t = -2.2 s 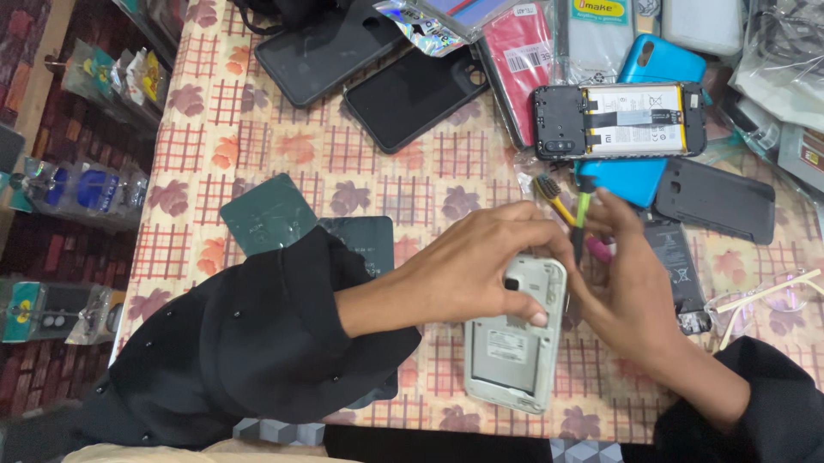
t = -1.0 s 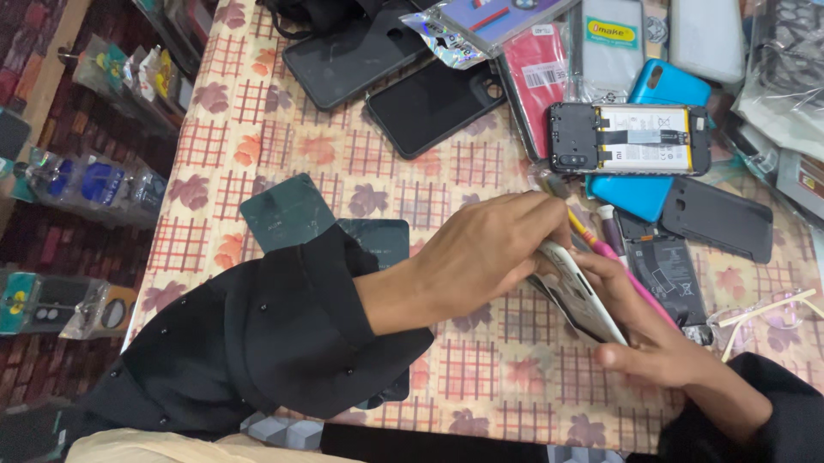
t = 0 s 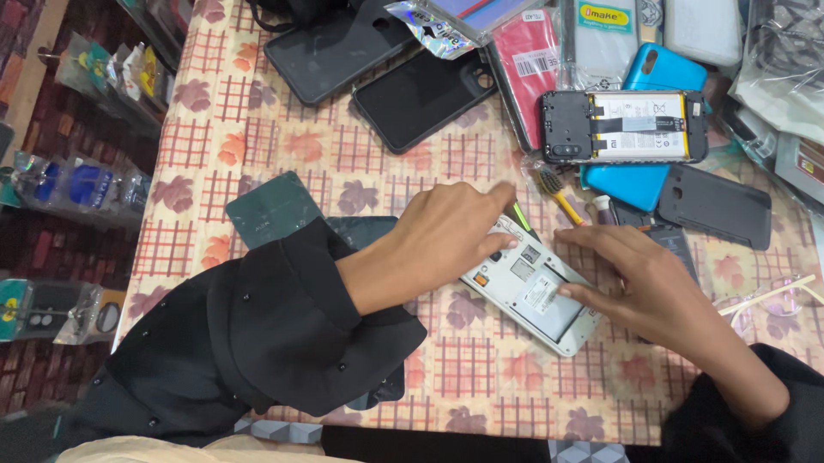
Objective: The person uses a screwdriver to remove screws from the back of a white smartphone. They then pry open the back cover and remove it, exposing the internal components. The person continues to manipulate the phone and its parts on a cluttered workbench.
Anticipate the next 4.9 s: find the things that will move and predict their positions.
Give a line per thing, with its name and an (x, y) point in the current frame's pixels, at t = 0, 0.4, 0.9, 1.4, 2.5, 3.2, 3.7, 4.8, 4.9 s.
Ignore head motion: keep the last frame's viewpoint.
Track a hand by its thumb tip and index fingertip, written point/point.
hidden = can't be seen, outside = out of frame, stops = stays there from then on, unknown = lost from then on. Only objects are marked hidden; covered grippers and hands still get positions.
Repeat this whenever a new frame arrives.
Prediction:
white smartphone body: (532, 284) (538, 276) (542, 278) (550, 277) (537, 282) (539, 286) (535, 283) stops
green and black screwdriver: (524, 221) (524, 221) (524, 221) (524, 221) (614, 238) (621, 274) (571, 300) (585, 249) (611, 244)
pink and yellow toothbrush: (577, 220) (577, 220) (577, 220) (577, 220) (651, 257) (673, 247) stops
left hand: (514, 243)/(497, 206) (484, 252)/(503, 236) (481, 276)/(477, 272) (489, 262)/(500, 249) (475, 258)/(490, 249) (477, 261)/(509, 241) (482, 251)/(508, 244) (471, 251)/(508, 242) (463, 273)/(510, 234)
right hand: (565, 292)/(561, 236) (570, 268)/(561, 238) (569, 270)/(552, 230) (582, 256)/(549, 221) (601, 236)/(620, 200) (597, 287)/(623, 268) (577, 309)/(548, 296) (611, 232)/(566, 252) (625, 224)/(585, 242)

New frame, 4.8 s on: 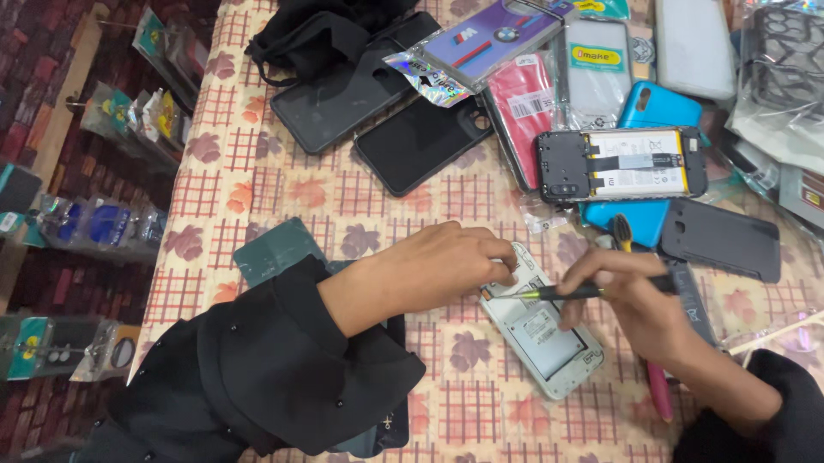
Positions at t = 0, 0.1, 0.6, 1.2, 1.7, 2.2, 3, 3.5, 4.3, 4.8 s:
white smartphone body: (541, 322) (535, 321) (530, 320) (544, 302) (556, 278) (566, 278) (585, 252) (533, 298) (533, 300) (540, 306)
green and black screwdriver: (586, 291) (612, 286) (565, 299) (593, 290) (606, 276) (616, 271) (635, 253) (575, 294) (612, 275) (610, 269)
left hand: (473, 290)/(509, 281) (465, 313)/(510, 274) (475, 304)/(529, 256) (482, 309)/(543, 214) (506, 276)/(506, 242) (516, 268)/(512, 251) (509, 240)/(507, 229) (493, 260)/(504, 246) (498, 258)/(499, 237) (508, 285)/(504, 246)
right hand: (612, 272)/(568, 291) (626, 265)/(587, 281) (522, 367)/(559, 298) (551, 364)/(593, 287) (558, 340)/(599, 270) (567, 327)/(606, 267) (579, 309)/(627, 249) (542, 352)/(561, 304) (565, 314)/(594, 281) (573, 309)/(595, 272)

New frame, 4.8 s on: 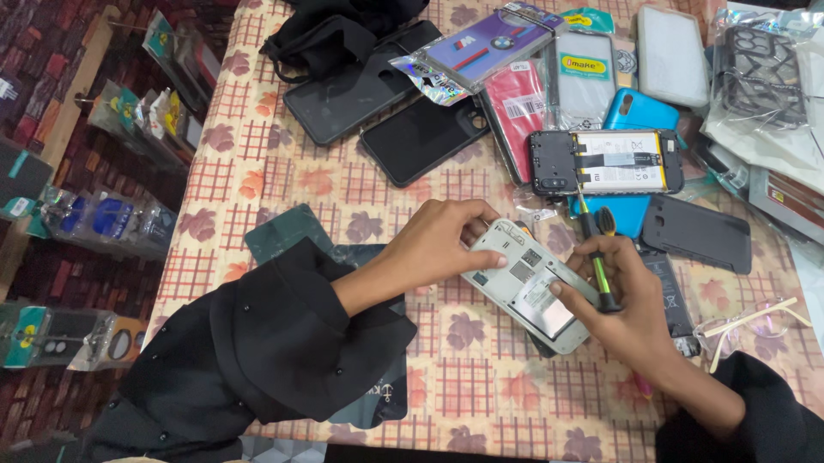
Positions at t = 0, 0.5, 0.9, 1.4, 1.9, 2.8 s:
white smartphone body: (529, 284) (509, 270) (513, 283) (499, 365) (504, 393) (501, 397)
green and black screwdriver: (594, 250) (578, 260) (579, 275) (632, 331) (619, 330) (605, 355)
left hand: (500, 263)/(496, 228) (501, 222)/(505, 207) (510, 259)/(489, 243) (509, 337)/(492, 312) (517, 366)/(507, 337) (515, 370)/(506, 343)
right hand: (560, 287)/(580, 252) (546, 305)/(567, 266) (547, 315)/(574, 276) (609, 337)/(610, 322) (616, 328)/(695, 323) (651, 365)/(594, 344)

